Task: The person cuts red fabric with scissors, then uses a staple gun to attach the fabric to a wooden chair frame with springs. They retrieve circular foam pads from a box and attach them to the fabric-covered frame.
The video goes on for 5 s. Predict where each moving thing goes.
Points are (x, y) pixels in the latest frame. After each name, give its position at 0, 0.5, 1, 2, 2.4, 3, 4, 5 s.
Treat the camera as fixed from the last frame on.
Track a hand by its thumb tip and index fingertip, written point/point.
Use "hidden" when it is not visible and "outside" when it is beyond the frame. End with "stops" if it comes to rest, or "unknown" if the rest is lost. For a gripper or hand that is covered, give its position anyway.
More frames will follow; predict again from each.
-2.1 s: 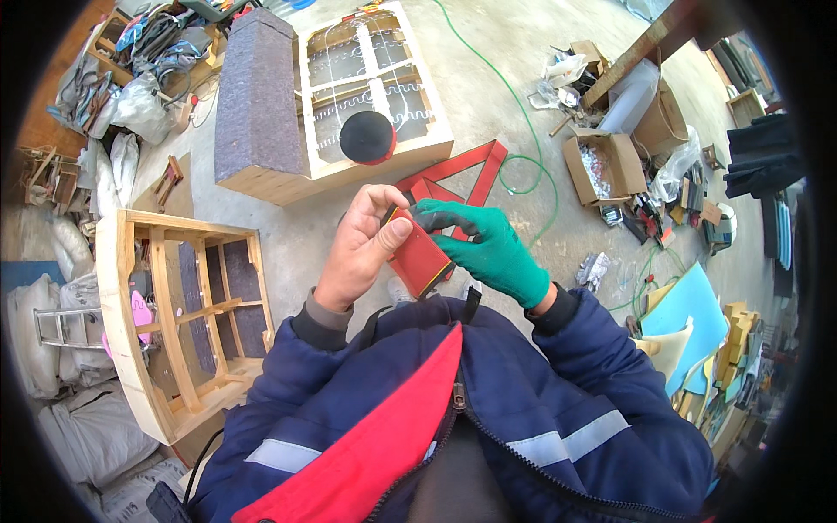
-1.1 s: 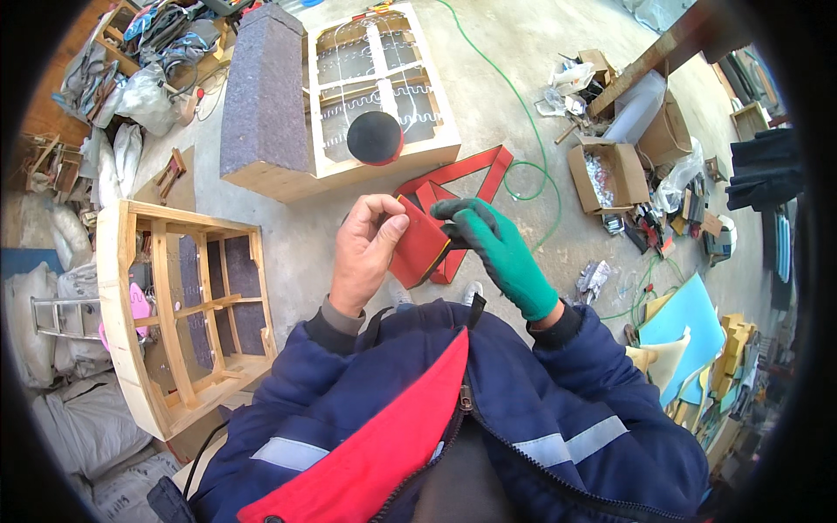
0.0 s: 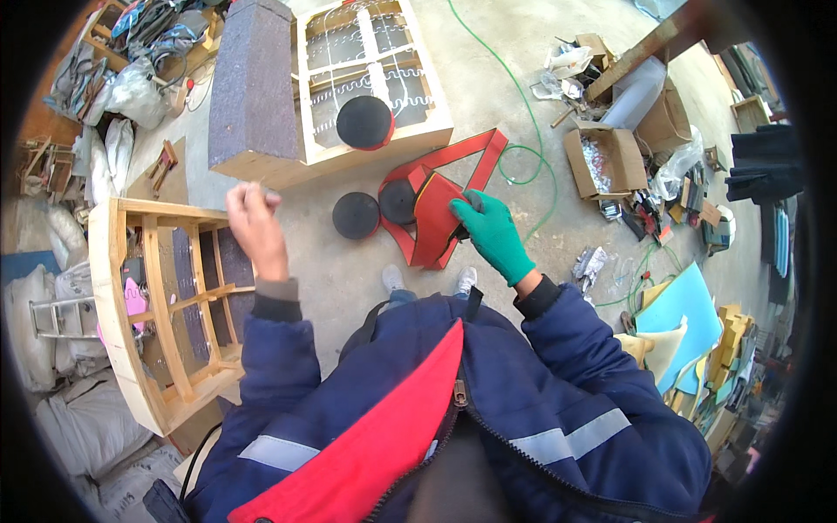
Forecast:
red webbing strap: (435, 216) (497, 227) (416, 80) (432, 120) (276, 93) (320, 120) stops
red webbing strap: (464, 148) (464, 148) (464, 148) (464, 148) (464, 148) (464, 148) (452, 138) (476, 25)
left hand: (250, 179)/(260, 181) (458, 259)/(454, 224) (318, 109)/(311, 98) (295, 254)/(289, 255) (253, 41)/(223, 49) (409, 222)/(408, 227) (465, 184)/(462, 182) (530, 53)/(519, 45)
right hand: (453, 204)/(452, 208) (537, 220)/(521, 204) (686, 89)/(680, 53) (467, 35)/(471, 44) outside (505, 151)/(505, 156) (482, 206)/(484, 204) (503, 78)/(496, 70)

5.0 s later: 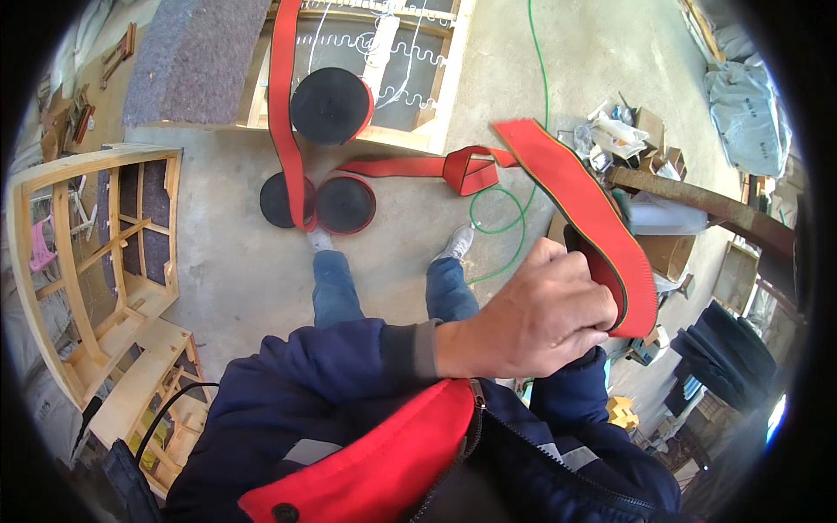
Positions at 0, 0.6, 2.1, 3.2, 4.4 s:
red webbing strap: (582, 209) (654, 261) (275, 43) stops
black and red webbing roll: (331, 106) (331, 106) (331, 106) (388, 155) (490, 244)
left hand: (599, 339)/(599, 330) (468, 293)/(486, 248) (312, 127)/(296, 139) (361, 168)/(317, 160) (401, 219)/(420, 233)

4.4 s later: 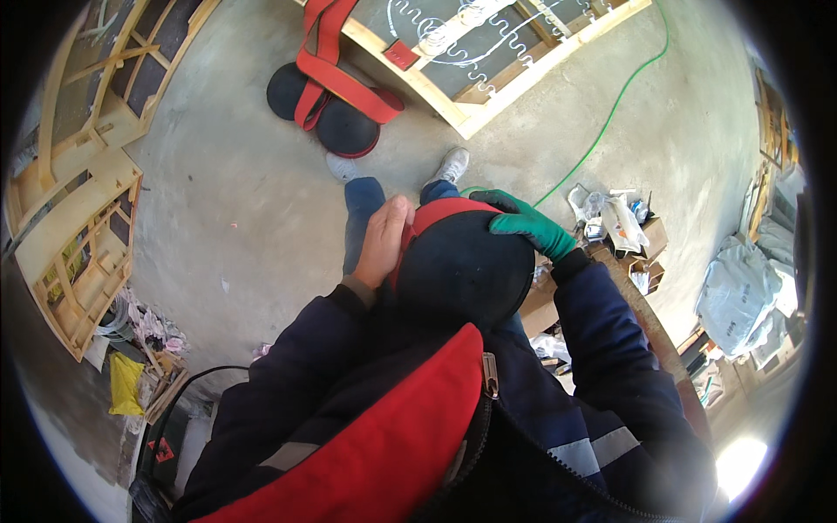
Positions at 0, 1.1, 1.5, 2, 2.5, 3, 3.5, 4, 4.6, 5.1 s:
black and red webbing roll: (464, 265) (436, 255) (395, 170) stops
red webbing strap: (418, 225) (367, 242) (424, 213) (446, 229) (445, 441) (432, 437) (527, 468) (538, 476) (499, 497) (456, 475)
left hand: (400, 198)/(409, 219) (337, 214)/(361, 234) (384, 217)/(390, 235) (456, 256)/(471, 287) (375, 423)/(467, 438) (431, 492)/(435, 451) (522, 484)/(525, 478) (523, 485)/(527, 495) (463, 496)/(477, 515) (443, 484)/(456, 483)
right hand: (492, 228)/(473, 198) (474, 221)/(464, 205) (446, 188)/(463, 174) (474, 218)/(444, 235) (500, 294)/(527, 230) (442, 413)/(450, 400) (527, 473)/(525, 447) (534, 473)/(540, 456) (494, 495)/(482, 482) (464, 465)/(481, 462)

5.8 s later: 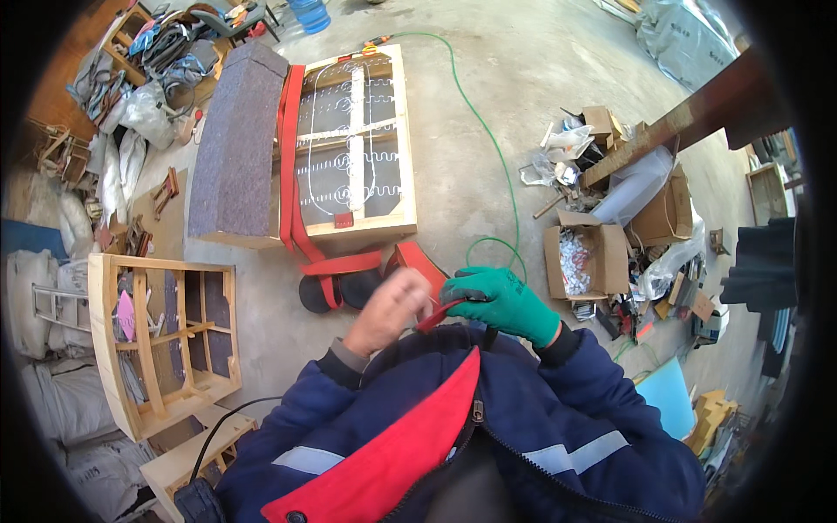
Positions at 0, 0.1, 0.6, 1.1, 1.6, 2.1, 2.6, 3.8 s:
red webbing strap: (432, 294) (437, 284) (428, 250) (360, 136) (394, 60) (460, 29) (412, 9) (364, 127)
left hand: (409, 288)/(412, 292) (327, 256)/(335, 260) (349, 212)/(390, 190) (341, 224)/(333, 232) (318, 122)/(317, 121) (392, 107)/(378, 99) (409, 108)/(397, 111) (407, 106)/(402, 113)
right hand: (459, 312)/(452, 296) (465, 306)/(459, 291) (436, 249)/(425, 241) outside outside unknown

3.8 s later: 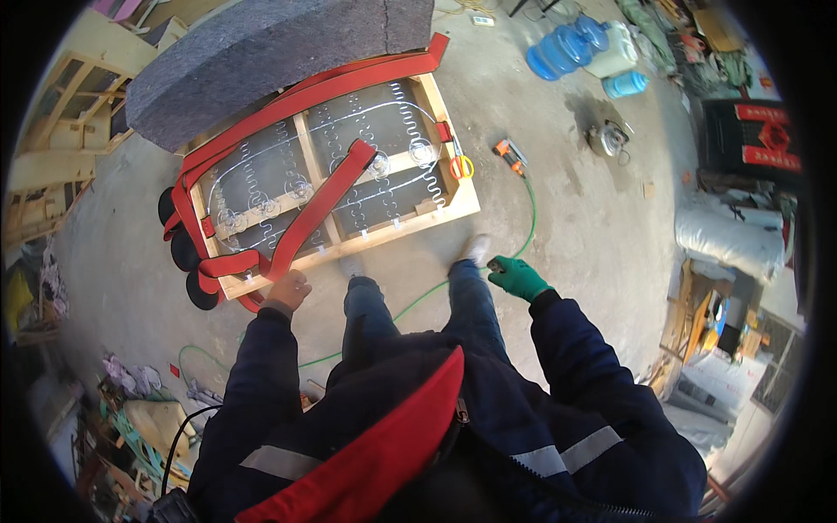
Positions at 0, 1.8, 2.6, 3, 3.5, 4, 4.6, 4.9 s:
red webbing strap: (301, 102) (301, 102) (301, 102) (331, 102) (340, 117) (387, 170) (361, 149) (394, 125)
yellow and red handled scissors: (460, 165) (370, 309) stops
left hand: (308, 288)/(299, 283) (368, 313)/(371, 314) (379, 159)/(357, 151) (382, 161)/(359, 154) (383, 160)/(358, 156) (352, 168)/(359, 144) (405, 127)/(396, 116) (380, 137)/(376, 133)
right hand: (490, 275)/(490, 263) (445, 120)/(450, 112) (442, 92)/(448, 85) (403, 69)/(398, 52) (411, 69)/(403, 61) (471, 119)/(459, 114) (531, 86)/(530, 73) (525, 95)/(523, 82)

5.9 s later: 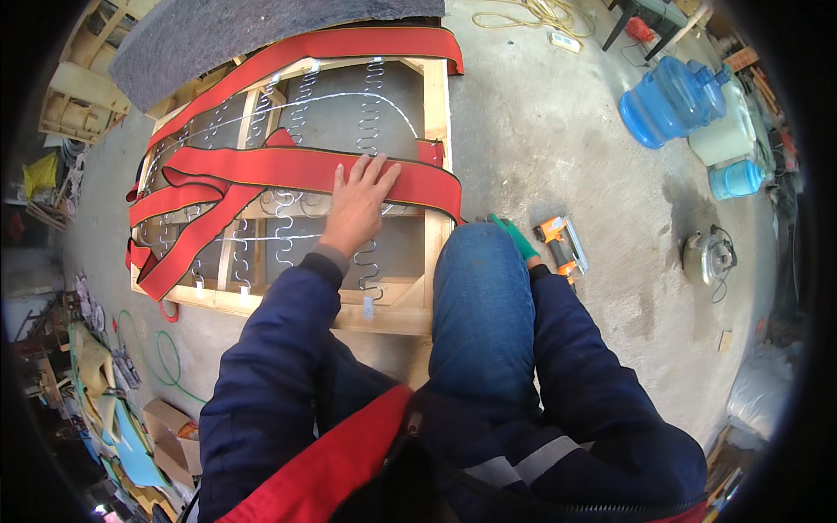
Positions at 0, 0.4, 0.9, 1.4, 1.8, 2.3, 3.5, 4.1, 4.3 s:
red webbing strap: (314, 170) (317, 169) (350, 167) (319, 151) stops
orange pneumatic staple gun: (561, 246) (561, 246) (561, 243) (558, 240) (601, 228) (558, 147) (519, 122) (529, 125) (529, 125)
left hand: (370, 202)/(393, 168) (409, 208)/(425, 165) (287, 182)/(312, 136) (424, 208)/(402, 173) (438, 207)/(405, 191) (411, 193)/(395, 201) (415, 188)/(401, 197) (409, 191)/(397, 199) (409, 192)/(397, 197)
right hand: (491, 221)/(486, 222) (475, 229)/(469, 227) (528, 241)/(545, 228) (557, 257)/(561, 250) (612, 246)/(614, 244) (573, 170)/(572, 162) (531, 149)/(528, 129) (562, 186)/(569, 156) (594, 259)/(605, 241)

